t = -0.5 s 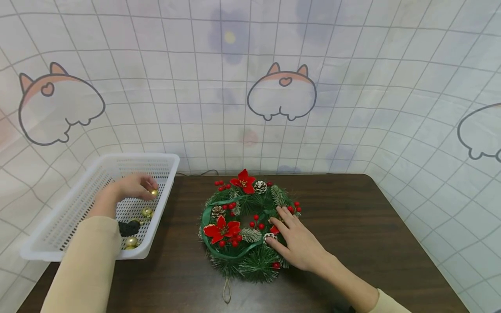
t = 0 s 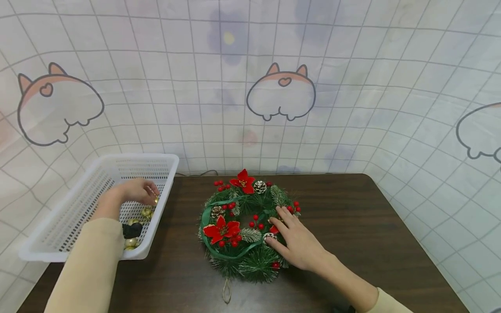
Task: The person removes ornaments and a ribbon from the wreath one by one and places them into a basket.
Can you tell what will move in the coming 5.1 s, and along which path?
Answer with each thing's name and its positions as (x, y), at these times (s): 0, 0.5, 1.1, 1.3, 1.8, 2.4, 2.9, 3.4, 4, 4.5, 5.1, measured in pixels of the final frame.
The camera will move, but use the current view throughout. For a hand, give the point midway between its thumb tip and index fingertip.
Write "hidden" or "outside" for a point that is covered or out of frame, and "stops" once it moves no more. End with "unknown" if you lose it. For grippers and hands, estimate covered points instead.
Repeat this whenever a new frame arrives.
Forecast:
left hand: (160, 199) (163, 195) (172, 182) (179, 182) (193, 188) (201, 198) (199, 213) (201, 224) (206, 231) (204, 230) (199, 224)

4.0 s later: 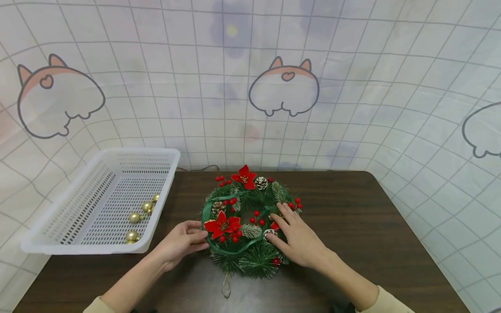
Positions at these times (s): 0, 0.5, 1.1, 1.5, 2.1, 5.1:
green ribbon: (205, 218) (204, 218) (198, 217) (193, 212) (183, 204) hidden
left hand: (206, 226) (205, 225) (199, 219) (196, 214) (186, 204) unknown

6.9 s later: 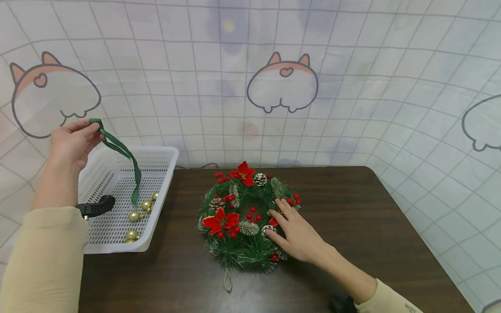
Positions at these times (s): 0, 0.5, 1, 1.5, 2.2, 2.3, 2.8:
green ribbon: (122, 148) (136, 166) (139, 185) (138, 192) stops
left hand: (106, 123) (120, 148) (127, 167) (135, 179) (139, 172) (141, 168) unknown

